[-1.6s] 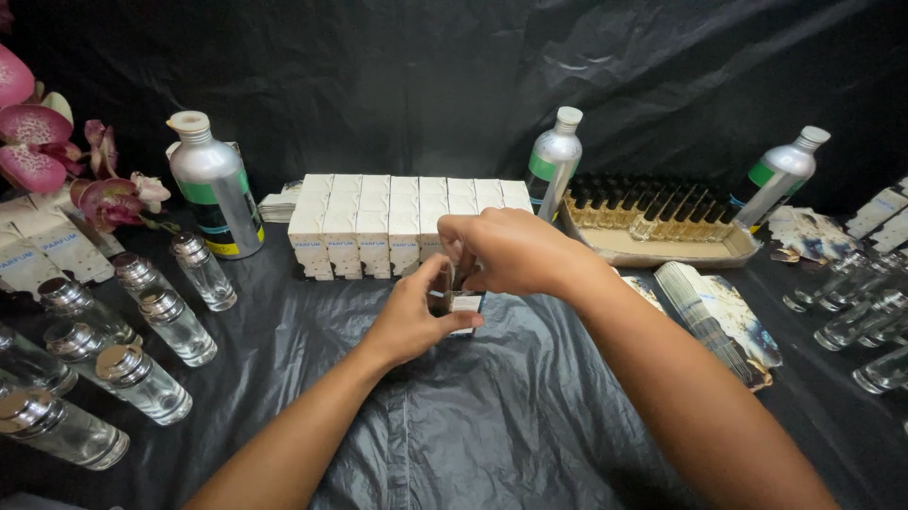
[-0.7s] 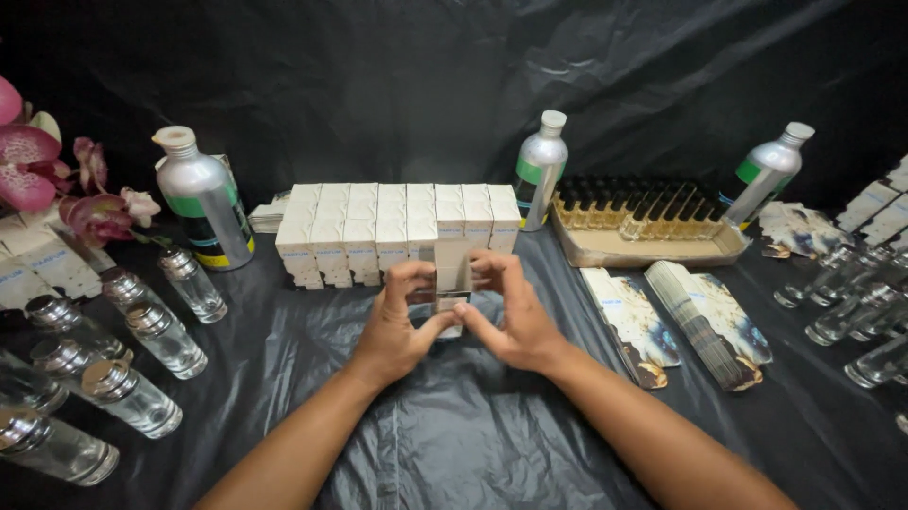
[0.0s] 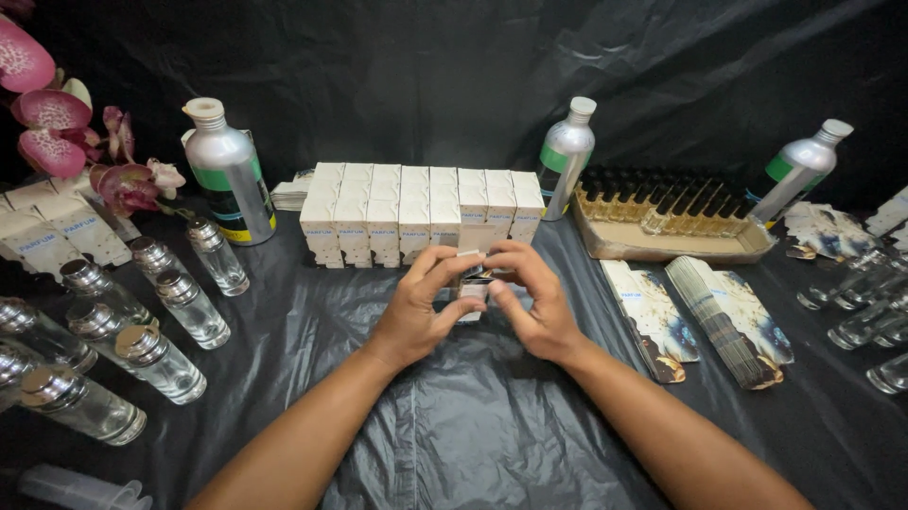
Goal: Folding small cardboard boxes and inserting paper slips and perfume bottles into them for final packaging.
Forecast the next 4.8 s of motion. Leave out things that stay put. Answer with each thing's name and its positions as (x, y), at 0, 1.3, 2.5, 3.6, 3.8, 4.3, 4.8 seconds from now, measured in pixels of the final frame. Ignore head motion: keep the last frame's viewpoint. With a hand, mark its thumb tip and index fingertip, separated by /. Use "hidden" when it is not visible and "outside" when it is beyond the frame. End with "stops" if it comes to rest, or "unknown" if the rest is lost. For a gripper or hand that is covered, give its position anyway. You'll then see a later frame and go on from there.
right hand: (495, 282)/(487, 261) (460, 230)/(455, 231) (462, 230)/(454, 229) (459, 229)/(455, 232) (472, 228)/(458, 229) (462, 231)/(457, 230) (459, 233)/(456, 232)

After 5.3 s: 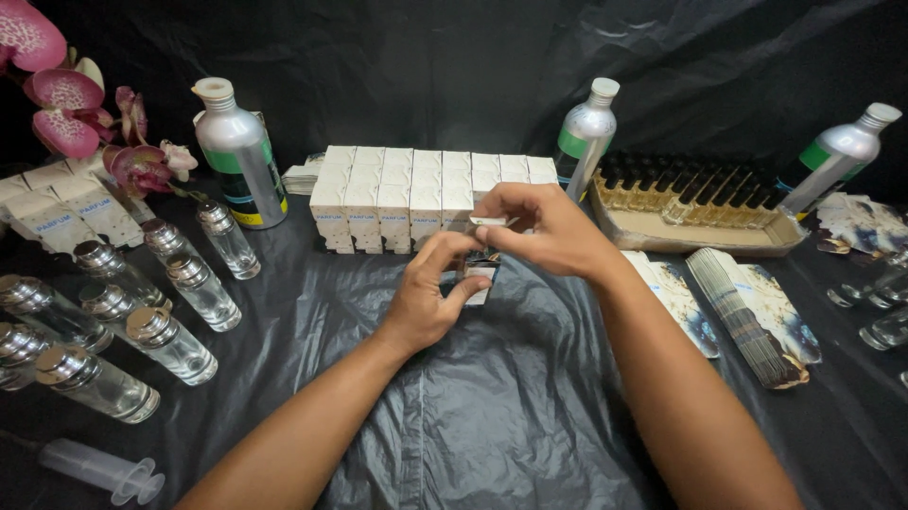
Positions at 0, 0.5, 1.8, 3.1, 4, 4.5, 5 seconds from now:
small printed perfume box: (478, 276) (476, 272) (487, 277) (480, 231) stops
left hand: (488, 278)/(483, 246) (490, 280)/(458, 241) (494, 287)/(483, 241) (476, 234)/(473, 207) (474, 223)/(477, 206) (554, 241)/(546, 242) (637, 313)/(635, 306)
right hand: (479, 232)/(472, 216) (473, 251)/(475, 242) (505, 286)/(498, 249) (499, 230)/(491, 209) (491, 241)/(485, 202) (582, 209)/(602, 194) (649, 292)/(672, 275)

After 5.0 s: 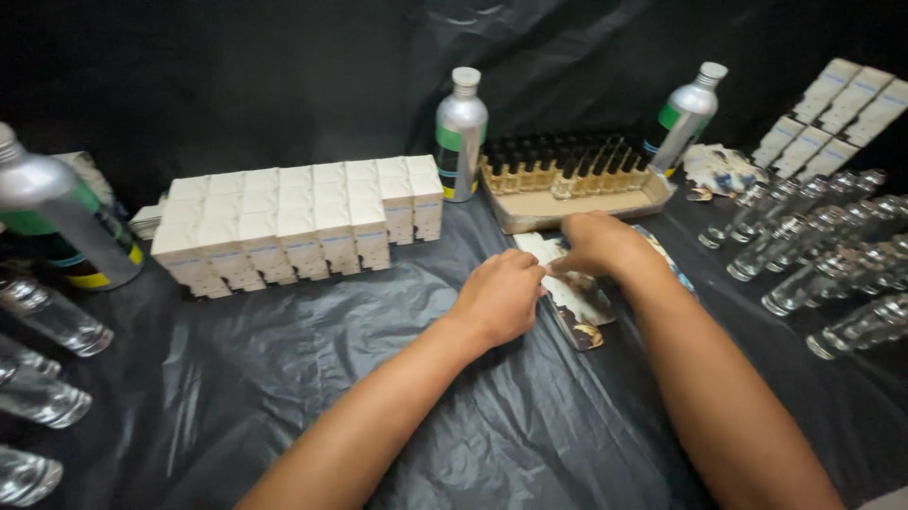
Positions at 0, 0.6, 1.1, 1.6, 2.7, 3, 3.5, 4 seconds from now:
small printed perfume box: (570, 290) (574, 292) (574, 281) (478, 219) (261, 221) (231, 211) (244, 218) (262, 222)
left hand: (541, 292)/(538, 284) (544, 295)/(544, 287) (562, 283)/(547, 257) (518, 232)/(456, 196) (337, 181)/(338, 166) (313, 165)/(317, 147) (321, 173)/(326, 148) (329, 179)/(337, 156)
right hand: (551, 268)/(570, 247) (553, 276)/(563, 235) (564, 235)/(569, 228) (479, 169)/(491, 169) (358, 192)/(375, 191) (344, 248)/(366, 233) (351, 205)/(367, 191) (364, 189)/(376, 180)

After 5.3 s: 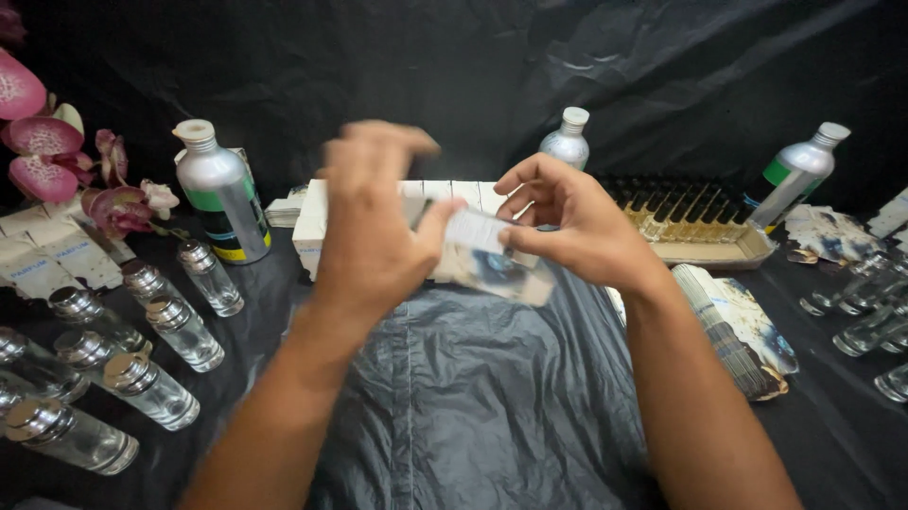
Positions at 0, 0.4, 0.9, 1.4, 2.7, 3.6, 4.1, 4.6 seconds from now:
small printed perfume box: (480, 252) (472, 242) (449, 226) (449, 225) (454, 233) (459, 227) (481, 262) (491, 289)
left hand: (459, 205)/(435, 156) (474, 250)/(474, 230) (456, 197)/(452, 204) (456, 192)/(447, 211) (456, 194)/(450, 221) (472, 202)/(470, 184) (497, 288)/(479, 237) (506, 321)/(496, 249)
right hand: (498, 239)/(502, 198) (511, 185)/(528, 141) (477, 212)/(481, 204) (474, 214)/(479, 213) (479, 205)/(486, 210) (491, 221)/(487, 211) (521, 171)/(507, 178) (498, 203)/(494, 208)

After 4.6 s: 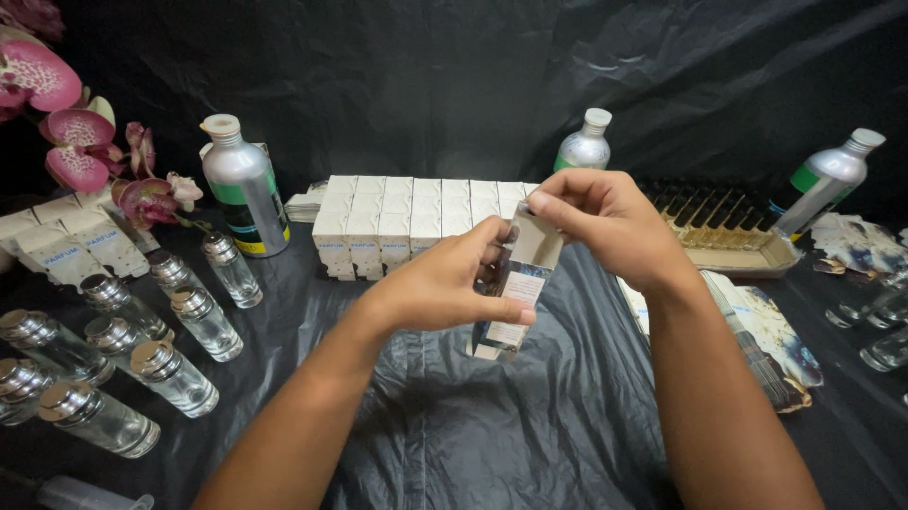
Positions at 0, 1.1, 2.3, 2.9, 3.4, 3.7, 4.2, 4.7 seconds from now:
small printed perfume box: (516, 286) (517, 287) (517, 288) (516, 288) (516, 288) (515, 289) (519, 278) (515, 237)
left hand: (533, 318)/(522, 247) (536, 317)/(526, 261) (540, 319)/(528, 261) (541, 320)/(532, 259) (542, 322)/(530, 259) (534, 321)/(524, 260) (529, 327)/(525, 246) (531, 274)/(501, 170)
right hand: (526, 201)/(521, 207) (538, 218)/(524, 210) (529, 216)/(521, 208) (528, 218)/(520, 213) (530, 221)/(522, 211) (538, 222)/(526, 213) (549, 207)/(543, 174) (548, 193)/(535, 180)

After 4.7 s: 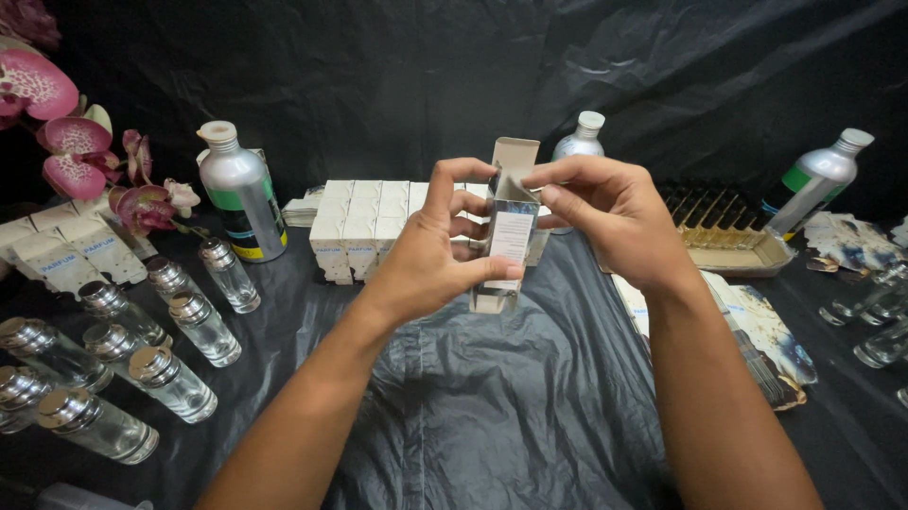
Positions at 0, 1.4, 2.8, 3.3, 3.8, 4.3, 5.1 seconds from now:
small printed perfume box: (508, 238) (506, 260) (575, 290) (605, 279) (592, 284) (490, 291) (464, 311)
small glass perfume bottle with black cap: hidden hidden hidden (667, 229) (665, 219) (520, 202) hidden
left hand: (524, 274)/(493, 172) (520, 275)/(501, 199) (585, 323)/(570, 274) (619, 290)/(601, 263) (603, 305)/(585, 268) (500, 308)/(482, 276) (482, 320)/(457, 289)
right hand: (540, 194)/(527, 181) (527, 213)/(515, 202) (614, 188)/(619, 190) (679, 217)/(672, 202) (679, 203)/(670, 201) (541, 185)/(538, 173) (467, 293)/(465, 290)

